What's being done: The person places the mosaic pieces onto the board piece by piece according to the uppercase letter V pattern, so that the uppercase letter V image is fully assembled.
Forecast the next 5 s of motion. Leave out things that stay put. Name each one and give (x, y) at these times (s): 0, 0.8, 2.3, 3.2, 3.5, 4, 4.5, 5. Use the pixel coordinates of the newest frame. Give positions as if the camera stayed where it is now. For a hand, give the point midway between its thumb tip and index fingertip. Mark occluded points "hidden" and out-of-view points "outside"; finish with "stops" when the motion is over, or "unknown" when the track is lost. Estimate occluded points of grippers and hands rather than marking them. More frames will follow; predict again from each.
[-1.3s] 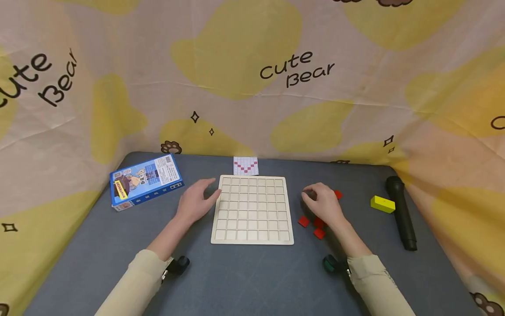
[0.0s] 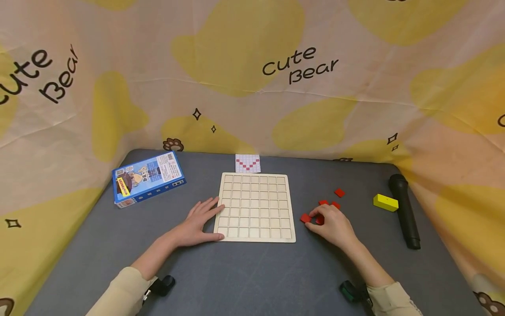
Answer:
red square mosaic tile: (305, 218) (273, 218) (254, 222) stops
red square mosaic tile: (324, 203) (324, 203) (324, 203) (324, 203) (323, 203) (323, 204) (320, 203) (308, 202)
right hand: (305, 222) (272, 221) (254, 224) (291, 209) (314, 205) (322, 204) (321, 205) (307, 203)

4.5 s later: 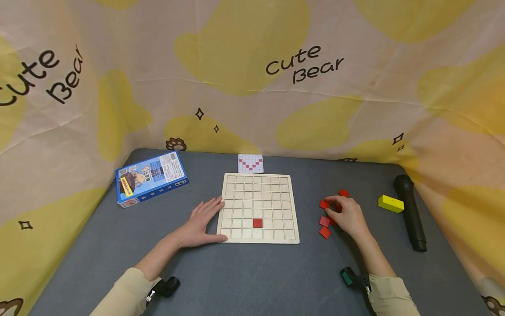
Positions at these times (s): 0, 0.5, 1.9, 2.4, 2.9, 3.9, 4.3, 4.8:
red square mosaic tile: (324, 204) (311, 203) (249, 212) stops
right hand: (324, 205) (310, 204) (248, 215) (247, 216) (259, 208) (318, 218) (313, 222) (313, 220)

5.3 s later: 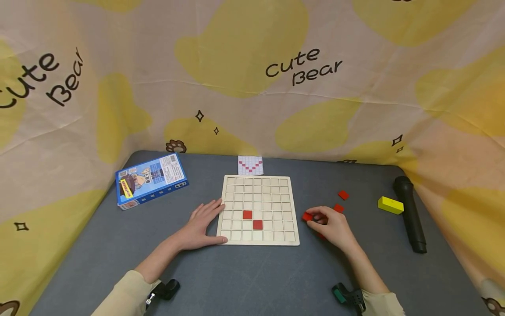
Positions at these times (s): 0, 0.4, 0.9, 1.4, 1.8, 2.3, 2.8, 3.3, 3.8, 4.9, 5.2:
red square mosaic tile: (307, 217) (288, 212) (260, 207) (242, 204) (238, 204) stops
right hand: (304, 219) (285, 214) (257, 209) (238, 206) (235, 207) (237, 208) (252, 202) (286, 204) (320, 213) (328, 218) (323, 215)

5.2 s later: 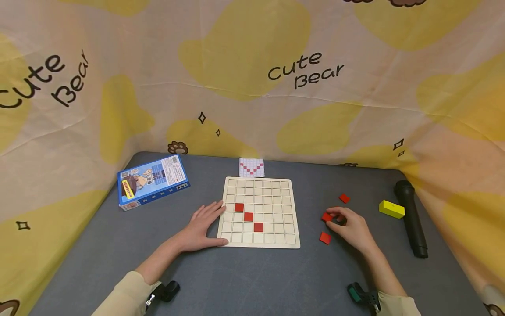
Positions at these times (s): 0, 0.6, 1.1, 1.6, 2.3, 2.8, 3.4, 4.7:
red square mosaic tile: (327, 217) (298, 212) (269, 207) (244, 201) (230, 199) stops
right hand: (324, 218) (296, 212) (266, 208) (242, 202) (228, 201) (229, 200) (259, 195) (325, 232)

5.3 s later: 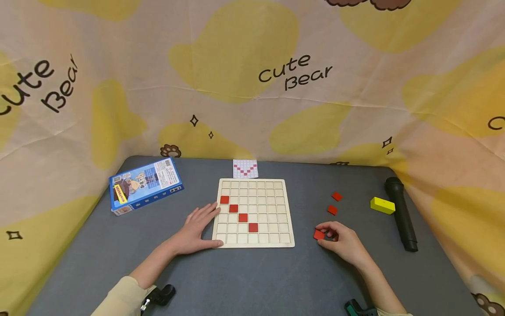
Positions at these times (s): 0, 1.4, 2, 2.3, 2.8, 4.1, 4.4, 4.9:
red square mosaic tile: (319, 234) (265, 216) stops
red square mosaic tile: (332, 210) (332, 210) (332, 210) (332, 210) (332, 210) (332, 210) (328, 209) (304, 204)
right hand: (314, 236) (261, 217) (260, 218) (261, 218) (280, 209) (328, 210) (325, 208) (300, 205)

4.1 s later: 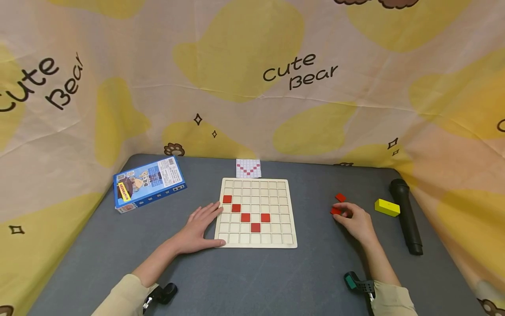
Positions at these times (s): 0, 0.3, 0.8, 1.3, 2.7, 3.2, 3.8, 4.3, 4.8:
red square mosaic tile: (335, 211) (331, 210) (307, 205) (282, 207) (275, 208) stops
red square mosaic tile: (340, 197) (340, 197) (340, 197) (340, 197) (340, 197) (340, 197) (340, 196) (323, 195) hidden
right hand: (332, 211) (328, 209) (303, 205) (277, 207) (298, 195) (334, 194) (338, 196) (321, 194) unknown

